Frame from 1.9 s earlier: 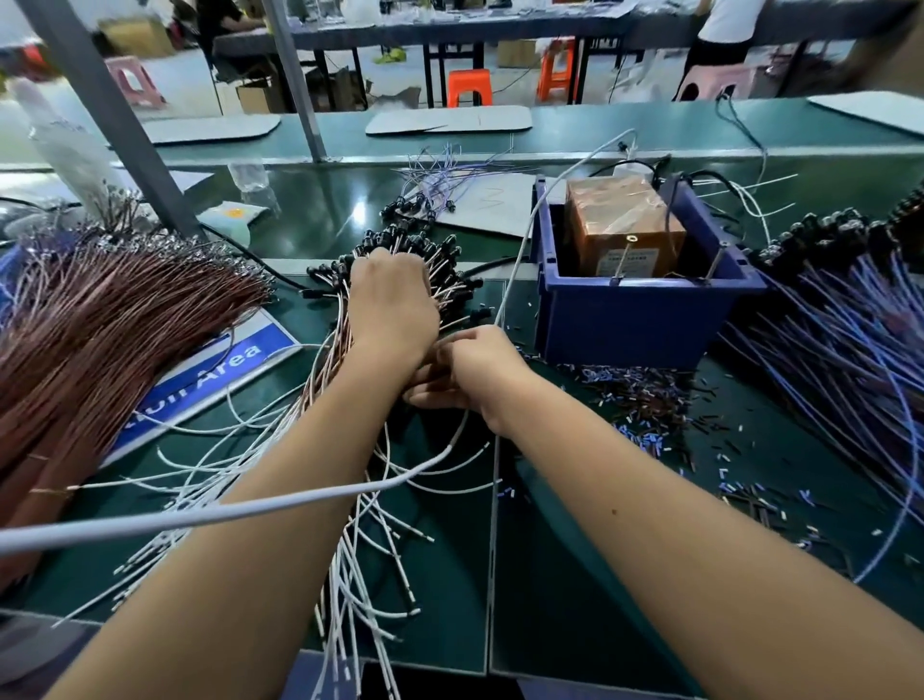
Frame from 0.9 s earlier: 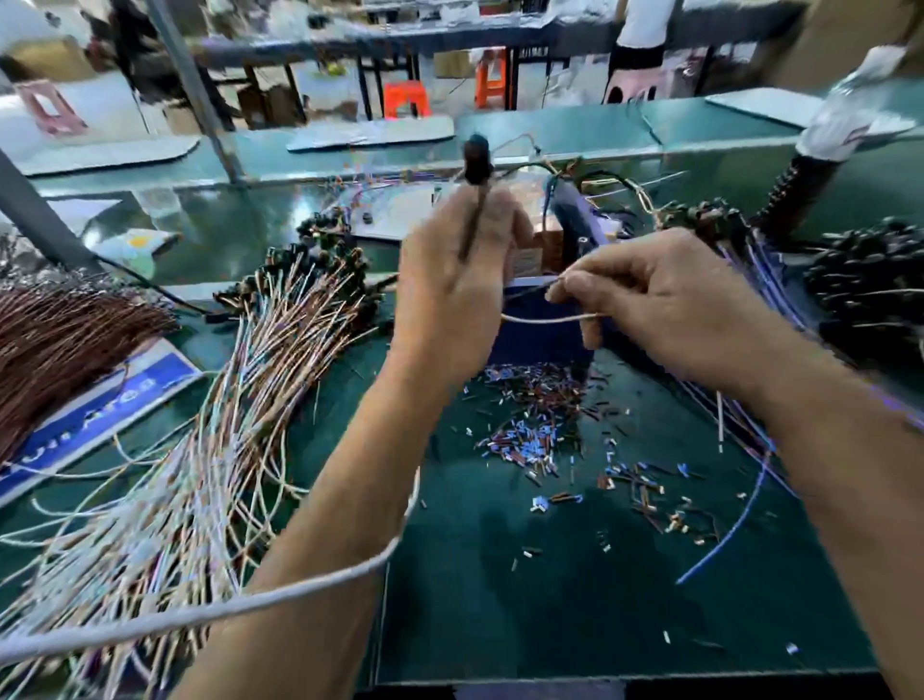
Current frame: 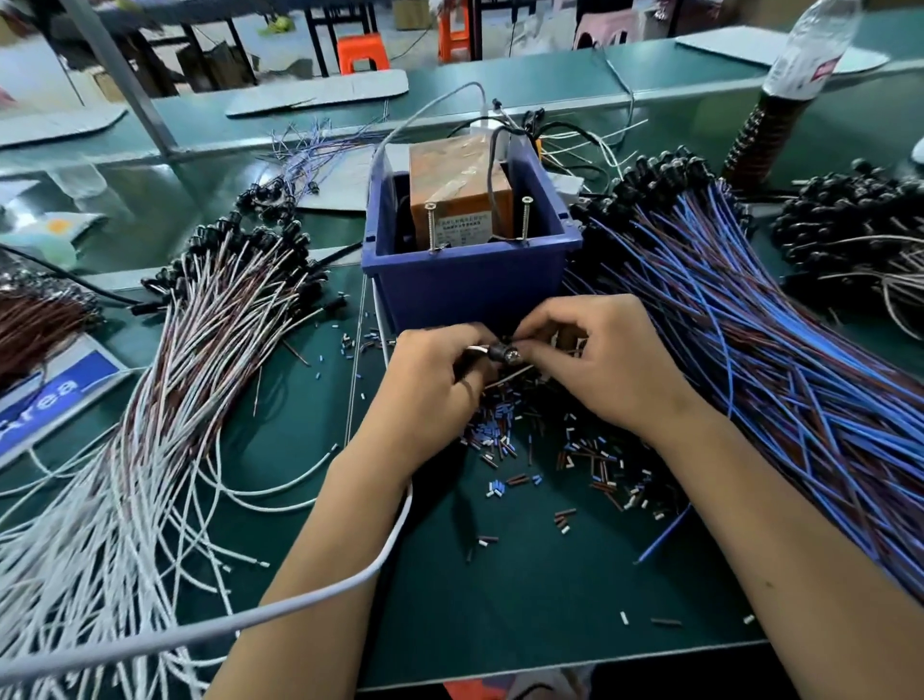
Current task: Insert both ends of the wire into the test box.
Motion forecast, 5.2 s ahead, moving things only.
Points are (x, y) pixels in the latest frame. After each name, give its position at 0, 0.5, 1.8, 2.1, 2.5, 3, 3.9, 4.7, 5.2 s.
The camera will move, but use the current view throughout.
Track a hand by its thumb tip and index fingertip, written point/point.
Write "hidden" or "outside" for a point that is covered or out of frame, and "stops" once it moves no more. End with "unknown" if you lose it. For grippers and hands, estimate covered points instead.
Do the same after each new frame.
white and brown wire with small bulb: (505, 377) (511, 375) (502, 366) (477, 444) (470, 472) (444, 462) (477, 410) (467, 399) (467, 396)
left hand: (484, 361)/(501, 354) (484, 361)/(498, 356) (485, 340)/(480, 341) (499, 315)/(501, 319) (506, 337)/(519, 339) (498, 335)/(518, 350) (457, 281)/(463, 284) (400, 277)/(412, 269) (412, 276)/(420, 263)
right hand: (514, 349)/(516, 342) (536, 313)/(537, 327) (703, 231)/(659, 249) (560, 304)/(552, 359) (491, 362)/(510, 403) (525, 313)/(511, 321) (545, 286)/(549, 260) (568, 281)/(547, 249) (568, 281)/(543, 250)

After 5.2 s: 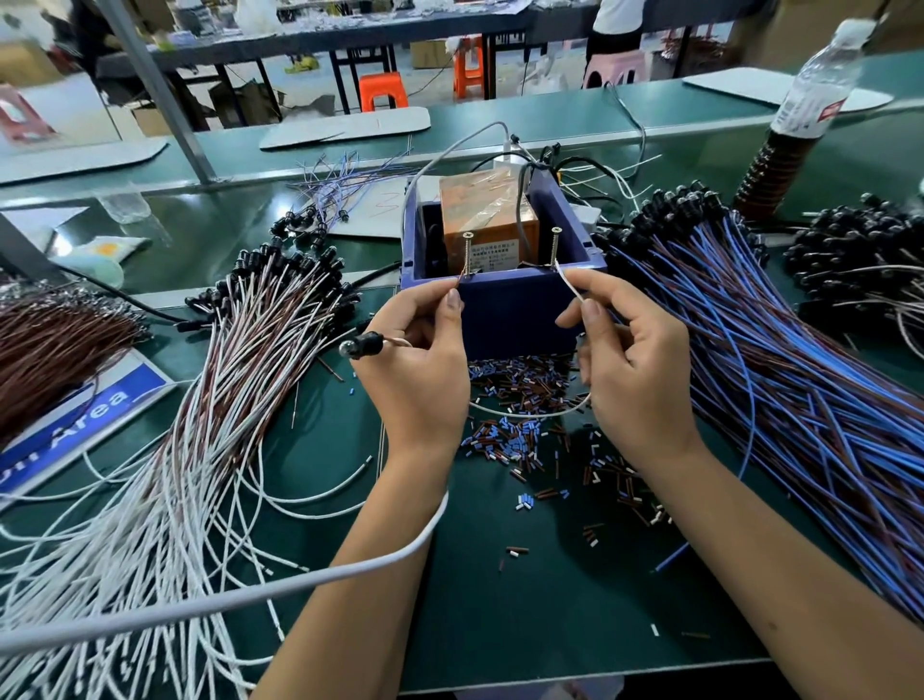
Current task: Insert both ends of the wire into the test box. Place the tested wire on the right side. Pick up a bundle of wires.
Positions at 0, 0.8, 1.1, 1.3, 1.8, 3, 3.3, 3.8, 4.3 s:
white and brown wire with small bulb: (497, 411) (498, 398) (497, 399) (496, 400) (546, 402) outside outside outside hidden
left hand: (447, 298)/(456, 286) (448, 299)/(456, 282) (448, 299)/(456, 283) (447, 297)/(455, 279) (518, 269)/(532, 255) outside outside outside (492, 180)/(510, 184)
right hand: (592, 305)/(568, 275) (627, 285)/(604, 258) (620, 284)/(595, 261) (618, 284)/(592, 262) (672, 298)/(641, 283) outside outside outside (515, 345)/(511, 356)

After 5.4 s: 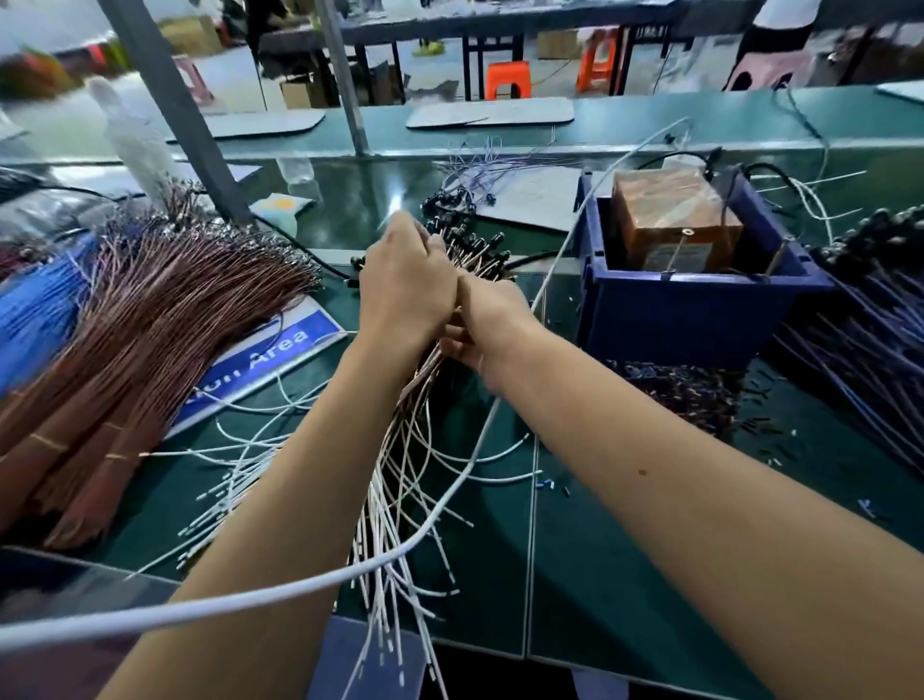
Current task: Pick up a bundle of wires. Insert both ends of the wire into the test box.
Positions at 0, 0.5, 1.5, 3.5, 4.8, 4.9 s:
white and brown wire with small bulb: hidden hidden (484, 289) hidden (640, 280) (681, 297)
left hand: (427, 234)/(425, 247) (420, 271)/(399, 263) (502, 196)/(488, 202) unknown
right hand: (445, 276)/(437, 291) (464, 316)/(462, 313) (469, 309)/(470, 315) unknown

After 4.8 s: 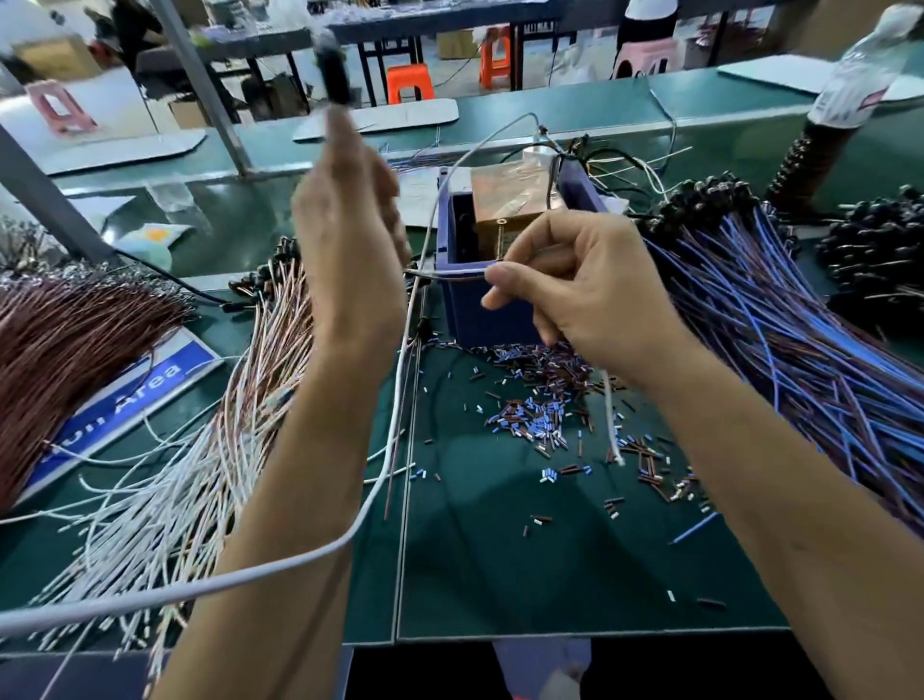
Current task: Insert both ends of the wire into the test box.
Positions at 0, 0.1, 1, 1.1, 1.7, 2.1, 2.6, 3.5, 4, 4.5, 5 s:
white and brown wire with small bulb: (448, 273) (492, 283) (534, 335) (530, 331) (493, 316) (523, 371) (537, 391) (530, 342) (549, 365) (536, 317) (526, 300)
left hand: (338, 127)/(392, 197) (484, 202)/(459, 238) (507, 350)/(507, 357) (506, 345)/(505, 350) (474, 299)/(489, 303) (535, 335)/(555, 342) (534, 365)/(540, 382) (528, 326)/(540, 336) (538, 334)/(557, 357) (511, 294)/(510, 292) (489, 264)/(490, 267)
right hand: (495, 270)/(517, 279) (515, 269)/(536, 272) (577, 314)/(575, 314) (583, 328)/(569, 314) (624, 289)/(597, 349) (518, 384)/(510, 432) (559, 311)/(539, 321) (564, 300)/(541, 314) (549, 325)/(548, 329) (639, 253)/(630, 257) (613, 254)/(596, 249)

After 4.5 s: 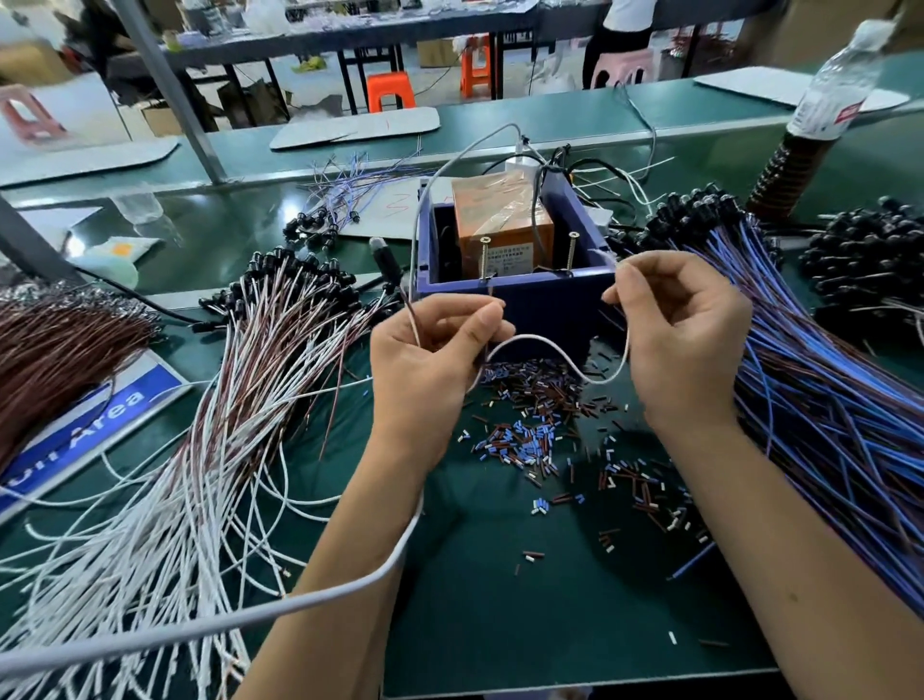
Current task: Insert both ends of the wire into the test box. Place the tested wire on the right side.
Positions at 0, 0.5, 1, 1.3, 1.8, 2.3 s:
white and brown wire with small bulb: (523, 338) (511, 320) (513, 325) (512, 324) (517, 310) outside
left hand: (495, 315)/(494, 312) (472, 283)/(473, 285) (477, 284)/(479, 283) (472, 293)/(475, 280) (466, 279)/(467, 266) outside
right hand: (628, 270)/(618, 274) (601, 271)/(582, 266) (602, 278)/(587, 272) (605, 279)/(591, 271) (625, 282)/(609, 276) outside

